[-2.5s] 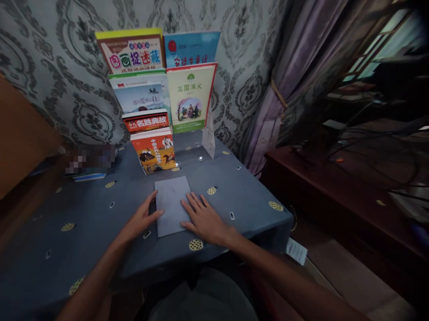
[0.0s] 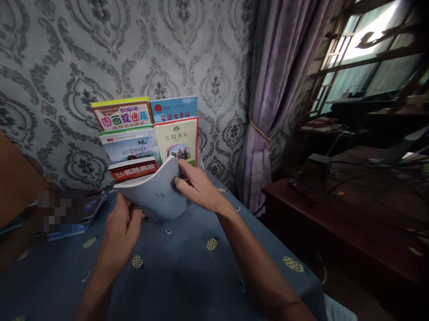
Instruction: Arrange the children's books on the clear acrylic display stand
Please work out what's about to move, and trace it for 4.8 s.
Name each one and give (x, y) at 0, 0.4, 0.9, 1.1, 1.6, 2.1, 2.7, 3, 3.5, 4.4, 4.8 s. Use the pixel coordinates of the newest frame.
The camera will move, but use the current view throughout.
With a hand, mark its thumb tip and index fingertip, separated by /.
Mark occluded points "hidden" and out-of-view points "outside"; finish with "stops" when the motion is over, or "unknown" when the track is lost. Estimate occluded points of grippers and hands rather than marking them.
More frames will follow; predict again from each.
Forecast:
gray-blue paperback book: (156, 194) (160, 191) (181, 161) (183, 159) (188, 161) (189, 163) (190, 166) (191, 166) (186, 165) stops
left hand: (142, 204)/(142, 193) (157, 199)/(146, 191) (177, 167)/(152, 150) (175, 160)/(154, 145) (178, 161)/(164, 152) (177, 164)/(169, 162) (179, 170)/(170, 153) (179, 172)/(174, 158) (177, 172)/(167, 157) (180, 177)/(176, 165) (181, 178)/(178, 167)
right hand: (174, 179)/(176, 179) (178, 182)/(181, 180) (195, 160)/(193, 144) unknown

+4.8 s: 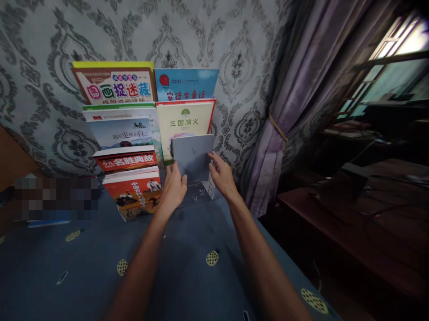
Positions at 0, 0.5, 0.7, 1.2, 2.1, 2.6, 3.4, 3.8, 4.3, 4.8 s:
gray-blue paperback book: (193, 157) (191, 157) (192, 157) (194, 158) (196, 162) (196, 164) (192, 167) stops
glossy blue-and-brown book with gold title: hidden hidden hidden hidden (56, 194) (56, 194) (55, 199) (56, 239) outside outside
left hand: (183, 175)/(181, 160) (183, 174)/(180, 160) (183, 176)/(180, 162) (186, 175)/(179, 160) (197, 187)/(190, 169) (107, 220)/(101, 225) (73, 208)/(69, 200) (77, 255)/(87, 241) outside outside/(107, 304)
right hand: (209, 164)/(204, 153) (208, 166)/(203, 153) (211, 165)/(205, 153) (212, 163)/(205, 154) (213, 167)/(205, 165) (207, 172)/(205, 175) (164, 240)/(158, 238) (150, 254)/(146, 246) (150, 261)/(145, 253) outside/(91, 301)

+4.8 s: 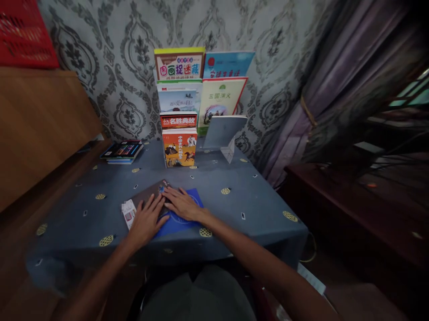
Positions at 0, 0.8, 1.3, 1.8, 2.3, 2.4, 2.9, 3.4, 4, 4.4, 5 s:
glossy blue-and-brown book with gold title: (144, 202) (144, 185) (139, 180) (140, 180) (138, 178) (136, 175) (135, 167) (151, 170) (147, 157) (192, 189) (198, 190)
thin blue booklet with circular design: (178, 214) (174, 212) (180, 209) (175, 209) (174, 207) (172, 204) (175, 199) (174, 200) (162, 191) (155, 187) (142, 184)
left hand: (167, 215)/(167, 199) (148, 198)/(154, 187) (167, 207)/(172, 197) (154, 192)/(152, 181) (140, 186)/(151, 178) (137, 182)/(148, 176) (132, 173)/(135, 169) (147, 176)/(150, 172) (136, 166)/(137, 164) (197, 204)/(201, 194) (155, 198)/(159, 188)
right hand: (164, 204)/(159, 195) (174, 205)/(171, 192) (172, 209)/(164, 199) (186, 206)/(183, 193) (177, 226)/(170, 207) (172, 226)/(164, 207) (170, 219)/(156, 214) (165, 201)/(169, 190) (168, 182)/(167, 179) (208, 169)/(197, 178) (208, 179)/(208, 174)

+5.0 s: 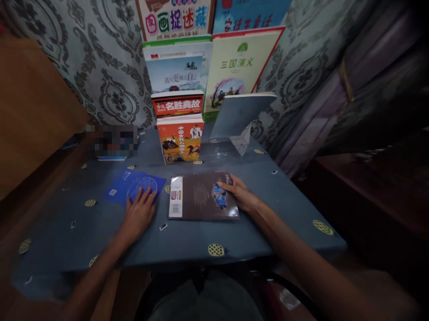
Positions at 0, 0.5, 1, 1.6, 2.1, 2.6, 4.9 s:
glossy blue-and-brown book with gold title: (203, 196) (204, 194) (200, 196) (197, 198) (197, 198) (197, 198) (198, 184)
left hand: (153, 204)/(157, 191) (189, 198)/(187, 183) (185, 196)/(185, 183) (185, 195)/(186, 183) (186, 193)/(185, 179) (192, 195)/(190, 183) (175, 173)/(177, 186)
right hand: (216, 182)/(216, 174) (213, 182)/(212, 174) (191, 192)/(186, 177) (202, 193)/(207, 176) (204, 193)/(207, 176) (204, 195)/(206, 179) (206, 183)/(203, 175)

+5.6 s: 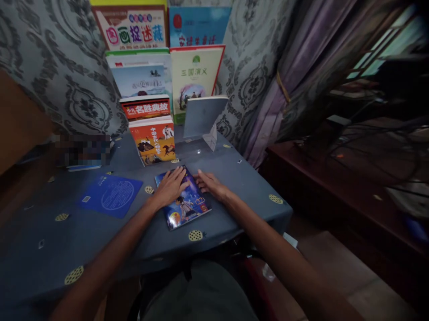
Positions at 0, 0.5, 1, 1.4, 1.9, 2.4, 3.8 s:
glossy blue-and-brown book with gold title: (182, 197) (180, 194) (179, 190) (186, 179) (194, 163) stops
left hand: (187, 182)/(187, 170) (205, 231)/(216, 219) (159, 171)/(166, 173) (175, 158)/(177, 160) (185, 155)/(184, 159) (193, 171)/(188, 170) (181, 157)/(181, 159)
right hand: (194, 169)/(192, 179) (184, 183)/(191, 181) (192, 172)/(190, 177) (200, 163)/(192, 167) (215, 154)/(204, 154) (216, 134)/(206, 133) (208, 157)/(203, 157)

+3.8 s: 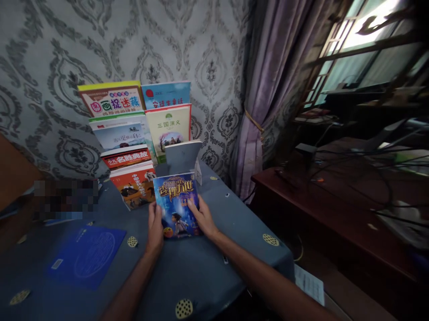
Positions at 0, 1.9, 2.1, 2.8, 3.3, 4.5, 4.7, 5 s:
glossy blue-and-brown book with gold title: (178, 206) (182, 150) (181, 154) (181, 153) stops
left hand: (160, 203)/(163, 203) (166, 156)/(166, 153) (164, 162)/(164, 158) (173, 162)/(168, 156) (170, 163)/(166, 156) (169, 168)/(168, 160) stops

